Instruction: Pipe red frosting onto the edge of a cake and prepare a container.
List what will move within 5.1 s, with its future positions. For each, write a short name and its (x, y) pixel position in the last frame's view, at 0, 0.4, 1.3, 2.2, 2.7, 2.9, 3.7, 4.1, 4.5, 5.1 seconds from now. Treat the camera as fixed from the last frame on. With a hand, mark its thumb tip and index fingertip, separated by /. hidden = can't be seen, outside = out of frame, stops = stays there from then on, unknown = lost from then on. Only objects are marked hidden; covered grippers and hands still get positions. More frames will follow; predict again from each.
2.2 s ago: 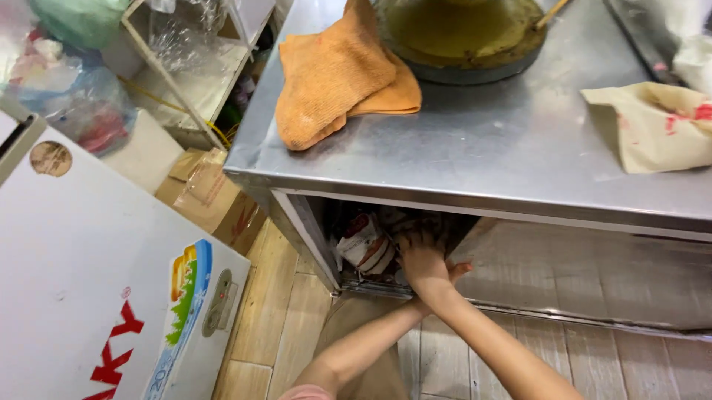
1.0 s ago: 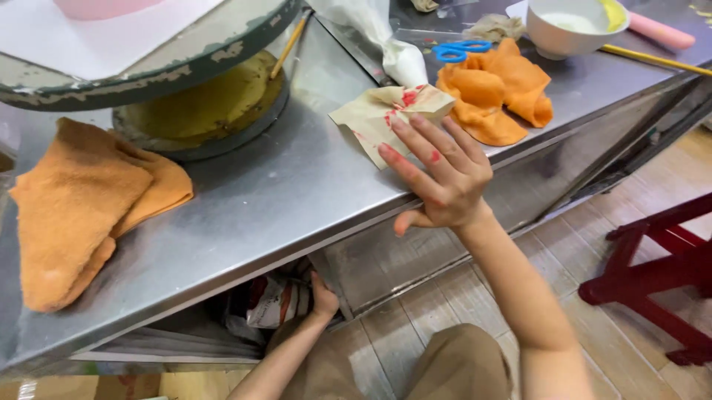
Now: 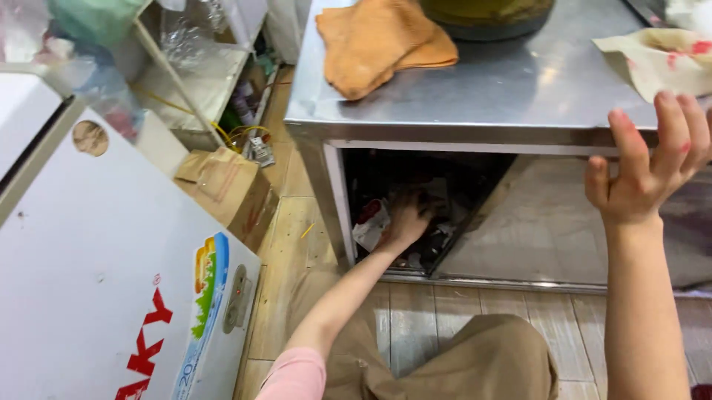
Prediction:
plastic pack of brown paper sheets: hidden hidden hidden hidden hidden hidden (442, 292) (424, 308) (392, 297) (437, 315)
printed brown paper sheet: hidden hidden hidden hidden hidden hidden hidden (427, 309) (396, 299) (297, 260)
left hand: (432, 210)/(422, 189) (455, 176)/(444, 151) (488, 249)/(477, 212) (512, 141)/(518, 120) (487, 151)/(498, 131) (467, 169)/(479, 149) (391, 305)/(395, 267) (378, 284)/(378, 273) (356, 274)/(349, 274) (257, 261)/(260, 257)
right hand: (599, 156)/(614, 111) (577, 160)/(619, 123) (579, 168)/(634, 133) (640, 100)/(623, 118) (646, 99)/(628, 119) (658, 107)/(638, 127) (464, 316)/(465, 303) (460, 326)/(459, 313) (432, 320)/(433, 308) (466, 337)/(469, 328)

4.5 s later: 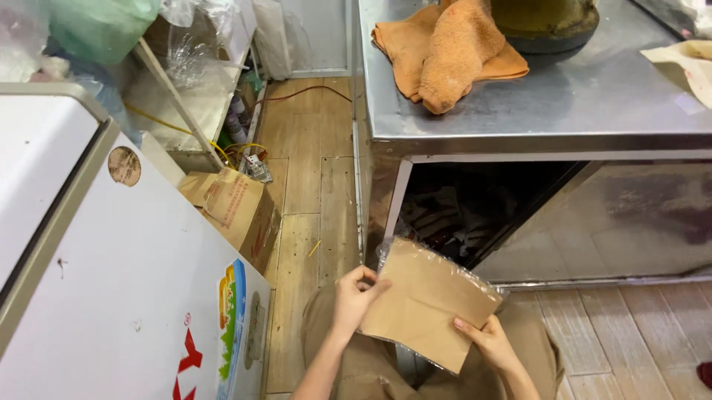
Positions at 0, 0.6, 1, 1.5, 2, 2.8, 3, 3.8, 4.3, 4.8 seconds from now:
plastic pack of brown paper sheets: (431, 303) (463, 317) (442, 238) (445, 203) (434, 195) (505, 178) (505, 178) hidden hidden hidden
printed brown paper sheet: (425, 306) (322, 276) (375, 314) (435, 314) (471, 346) (472, 338) (467, 340) (460, 342) (467, 345) (468, 351)
left hand: (388, 284)/(379, 285) (283, 280)/(283, 276) (337, 305)/(340, 285) (423, 291)/(422, 271) (475, 182)/(475, 175) (451, 171)/(457, 166) (459, 177)/(466, 172) (429, 222)/(438, 226) (459, 224)/(458, 211) (450, 202)/(450, 198)
right hand: (459, 322)/(456, 311) (489, 336)/(489, 327) (460, 264)/(473, 247) (460, 296)/(448, 290) (513, 346)/(509, 340) (494, 340)/(492, 324) (491, 347)/(490, 330) (479, 347)/(477, 333) stops

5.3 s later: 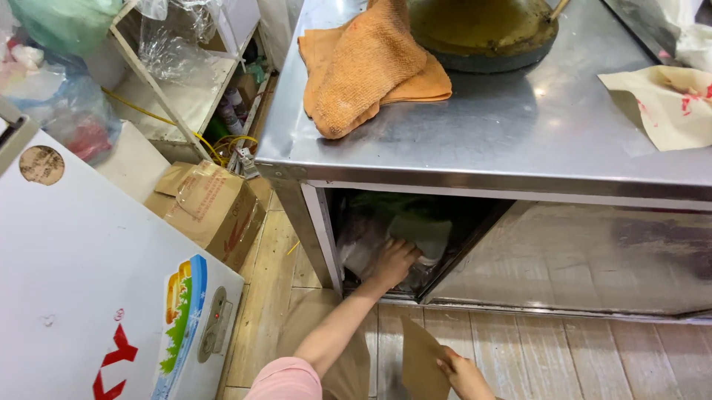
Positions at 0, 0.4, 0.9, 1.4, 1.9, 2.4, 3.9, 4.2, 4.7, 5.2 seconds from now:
printed brown paper sheet: (424, 361) (421, 359) (420, 360) (418, 361) (431, 377) (440, 353) (422, 353) stops
clear plastic bag of foam boxes: (398, 236) (398, 240) (403, 246) (395, 246) (393, 252) (398, 247) (394, 238) stops
white clamshell container: hidden hidden hidden hidden hidden hidden (397, 255) (405, 269) (410, 266) (413, 268)
left hand: (409, 260)/(418, 253) (411, 274)/(412, 256) (380, 235)/(379, 215) (397, 273)/(407, 267) (388, 289)/(389, 287) (380, 287)/(390, 264) (374, 264)/(375, 257) (384, 289)/(388, 282) (387, 276)/(386, 274) (394, 273)/(394, 271)
right hand: (438, 361)/(439, 349) (435, 360)/(437, 348) (433, 353)/(433, 343) (430, 349)/(429, 338) (446, 309)/(423, 300) (430, 301)/(416, 295) (412, 313)/(413, 308) stops

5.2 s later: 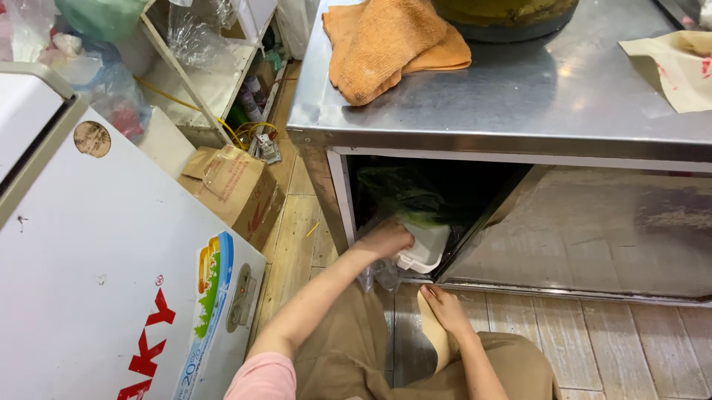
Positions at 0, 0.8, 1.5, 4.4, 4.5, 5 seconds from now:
printed brown paper sheet: (434, 331) (431, 326) (447, 332) hidden (340, 119) hidden
clear plastic bag of foam boxes: (404, 220) (403, 218) (401, 218) (95, 154) (95, 154) hidden
left hand: (405, 250)/(405, 248) (403, 258)/(402, 254) (409, 249)/(418, 244) outside outside unknown
right hand: (424, 288)/(425, 286) (419, 286)/(420, 283) (439, 266)/(423, 265) unknown

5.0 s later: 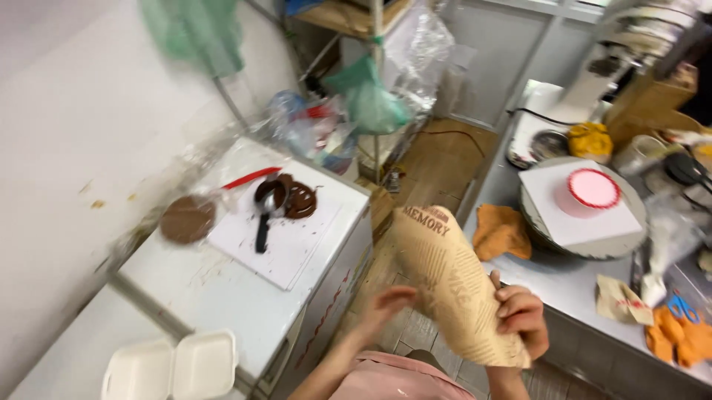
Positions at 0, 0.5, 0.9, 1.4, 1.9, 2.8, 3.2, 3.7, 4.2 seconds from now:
printed brown paper sheet: (458, 287) (562, 355) (614, 370) (567, 307) (559, 301) (548, 302) (560, 309) (538, 283) (547, 270)
long metal spatula: hidden outside outside outside outside outside outside stops
pink cake with red border: (590, 192) (590, 192) (590, 192) (590, 192) (590, 192) (590, 192) (617, 201) (613, 208) (622, 212)
white square cake board: (578, 209) (578, 209) (578, 209) (578, 209) (578, 209) (578, 209) (611, 218) (622, 219) (650, 216)
round cake turntable: (583, 217) (583, 217) (583, 217) (583, 217) (583, 217) (577, 236) (582, 232) (591, 234) (605, 230)
left hand: (394, 300)/(402, 292) (523, 318)/(546, 326) (584, 363)/(595, 361) (548, 314)/(555, 304) (545, 307)/(551, 299) (532, 279)/(548, 284) (533, 286)/(553, 290) (529, 283)/(538, 277) (537, 256)/(548, 256)
right hand: (501, 318)/(501, 322) outside/(611, 395) outside outside outside (669, 341)/(662, 347) (637, 303)/(637, 317) (626, 298)/(624, 310) (625, 294)/(621, 307)

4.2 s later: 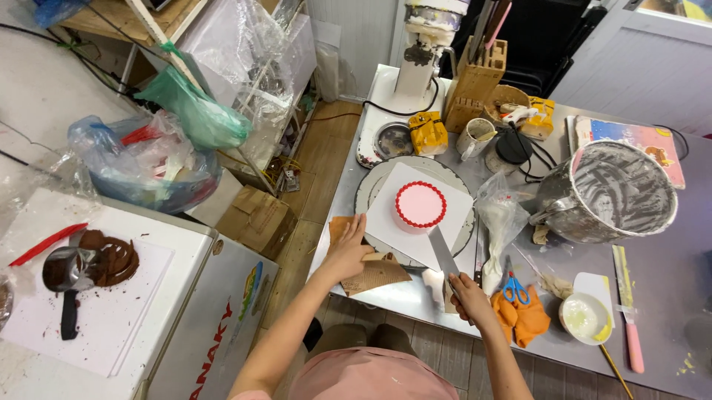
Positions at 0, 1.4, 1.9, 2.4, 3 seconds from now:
printed brown paper sheet: (374, 274) (390, 288) (338, 259) (345, 238) (353, 240)
long metal spatula: (444, 256) (435, 253) (426, 250) (380, 281) (377, 286)
pink cake with red border: (421, 207) (419, 202) (412, 181) (363, 214) (363, 219)
white square cake board: (418, 222) (409, 211) stops
left hand: (363, 262)/(374, 259) (368, 292)/(386, 283) (328, 266)/(341, 245) (327, 244)/(342, 218) (320, 224)/(344, 209)
right hand: (451, 275)/(451, 287) (440, 268)/(442, 281) (444, 261)/(445, 274) (415, 287)/(413, 298) (415, 295)/(413, 306)

